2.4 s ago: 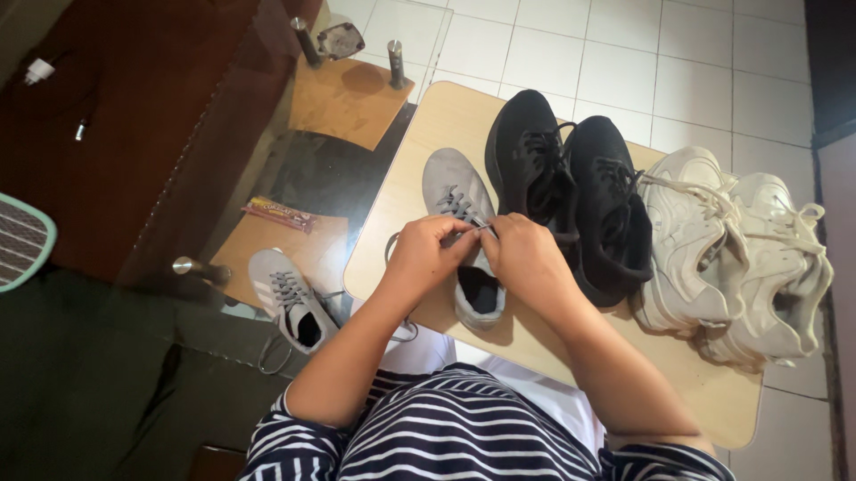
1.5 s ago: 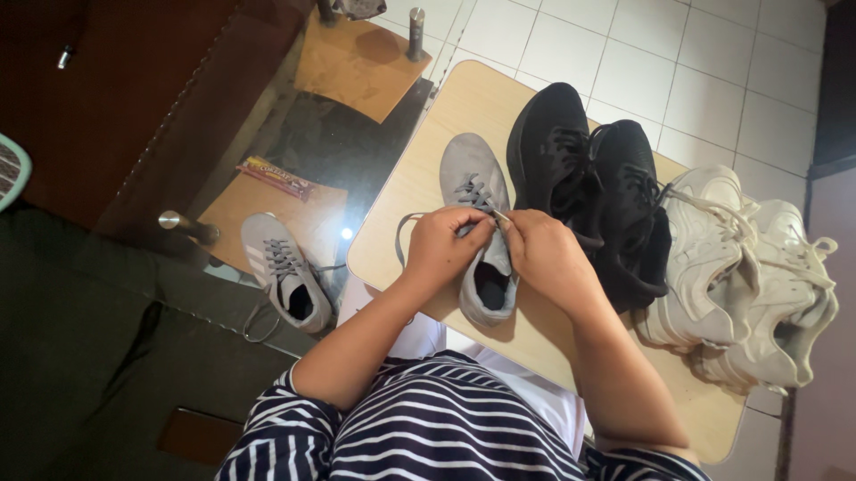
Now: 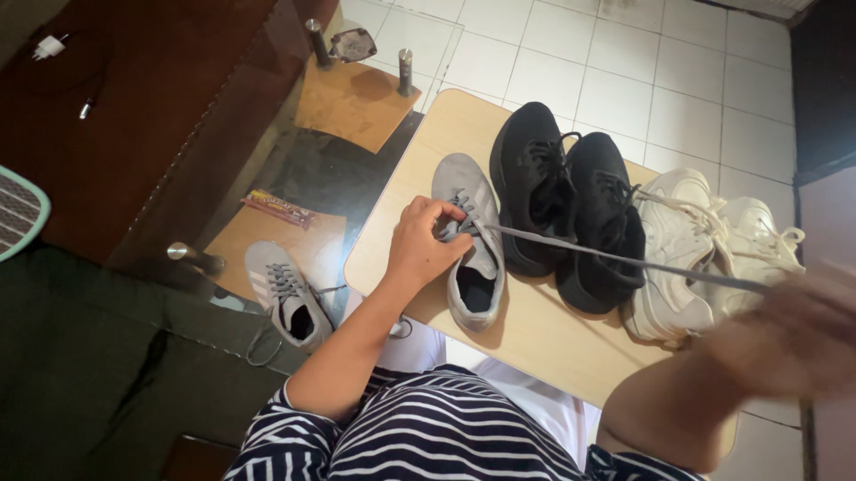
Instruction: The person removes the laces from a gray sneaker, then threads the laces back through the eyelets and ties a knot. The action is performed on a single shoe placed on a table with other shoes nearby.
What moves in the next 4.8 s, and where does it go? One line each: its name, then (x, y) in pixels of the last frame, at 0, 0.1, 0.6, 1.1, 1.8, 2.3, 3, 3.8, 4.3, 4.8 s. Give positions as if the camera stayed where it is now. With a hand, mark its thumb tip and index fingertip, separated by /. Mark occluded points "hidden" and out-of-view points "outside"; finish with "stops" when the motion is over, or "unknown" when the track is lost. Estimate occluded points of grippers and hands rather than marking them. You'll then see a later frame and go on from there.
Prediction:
gray shoelace: (484, 224) (480, 221) (474, 221) (464, 218) (455, 213) (464, 218) (459, 227) (476, 215) (464, 217) (465, 218)
left hand: (467, 238)/(458, 216) (473, 240)/(456, 211) (477, 264)/(481, 214) (464, 262)/(439, 245) (437, 253)/(443, 247) (439, 251)/(437, 242) (403, 194)/(413, 207) (469, 215)/(471, 202) (463, 198)/(469, 184) (463, 231)/(463, 213)
right hand: (750, 285)/(752, 245) (610, 261)/(608, 231) (497, 230)/(500, 229) (482, 239)/(478, 228) (451, 240)/(458, 234) (499, 233)/(501, 219) (518, 247)/(521, 247) (487, 211)/(483, 205) (479, 219)/(485, 212) (478, 213)/(478, 211)

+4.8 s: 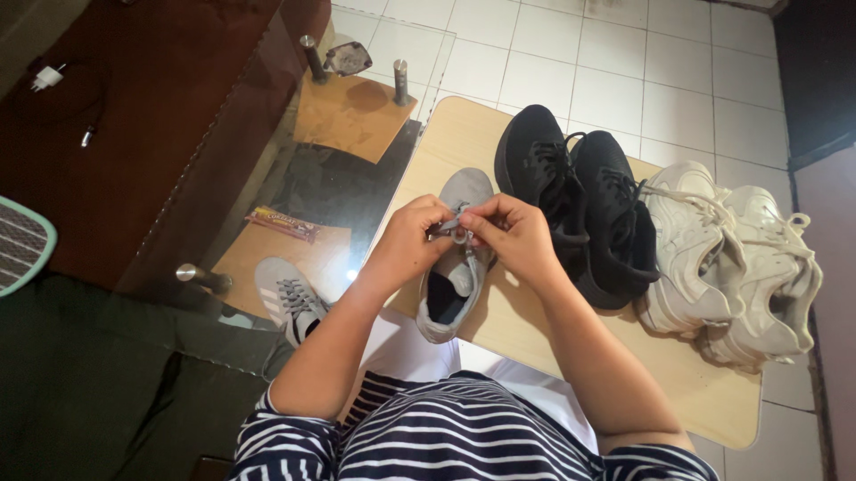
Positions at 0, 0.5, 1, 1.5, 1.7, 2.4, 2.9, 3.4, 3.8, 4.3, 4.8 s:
gray sneaker: (456, 257) (460, 253) (459, 252) (465, 253) (462, 255) (467, 263) stops
gray shoelace: (457, 224) (458, 234) (451, 240) (461, 240) (460, 243) (465, 253) (470, 246) (472, 238) (471, 233) (466, 230) (456, 234)
left hand: (456, 238)/(455, 220) (403, 217)/(400, 214) (374, 229)/(372, 230) (369, 211)/(376, 226) (372, 201)/(383, 216) (430, 211)/(437, 207) (465, 229)/(460, 223) (459, 226)/(455, 213) (462, 230)/(463, 221) (464, 228)/(466, 228) (460, 248)/(460, 217)
right hand: (470, 219)/(469, 217) (506, 249)/(510, 247) (529, 278)/(527, 272) (526, 257)/(511, 256) (536, 245)/(522, 257) (525, 247)/(513, 258) (488, 237)/(483, 221) (487, 234)/(487, 221) (483, 229)/(487, 221) (477, 236)/(476, 216) (474, 244)/(479, 239)

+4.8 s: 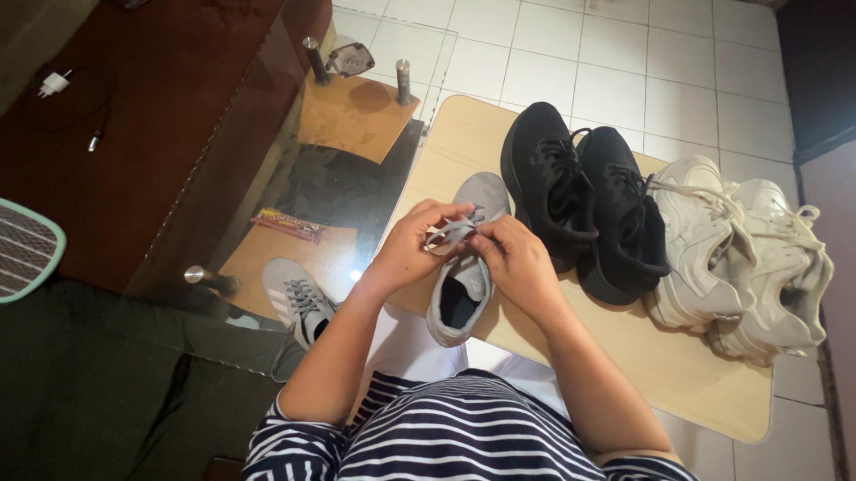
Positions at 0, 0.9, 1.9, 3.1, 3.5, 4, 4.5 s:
gray sneaker: (467, 261) (467, 262) (465, 261) (464, 256) (456, 186) (448, 178) (448, 178)
gray shoelace: (456, 230) (465, 227) (463, 228) (468, 240) (461, 171) (450, 160) (450, 160)
left hand: (461, 244)/(459, 213) (458, 234)/(452, 205) (459, 238)/(451, 186) (444, 286)/(418, 232) (438, 231)/(424, 203) (447, 218)/(423, 186) (432, 246)/(427, 238)
right hand: (474, 240)/(479, 234) (476, 233)/(484, 236) (474, 237)/(481, 233) (483, 296)/(509, 246) (462, 242)/(492, 185) (473, 240)/(498, 203) (510, 275)/(527, 245)

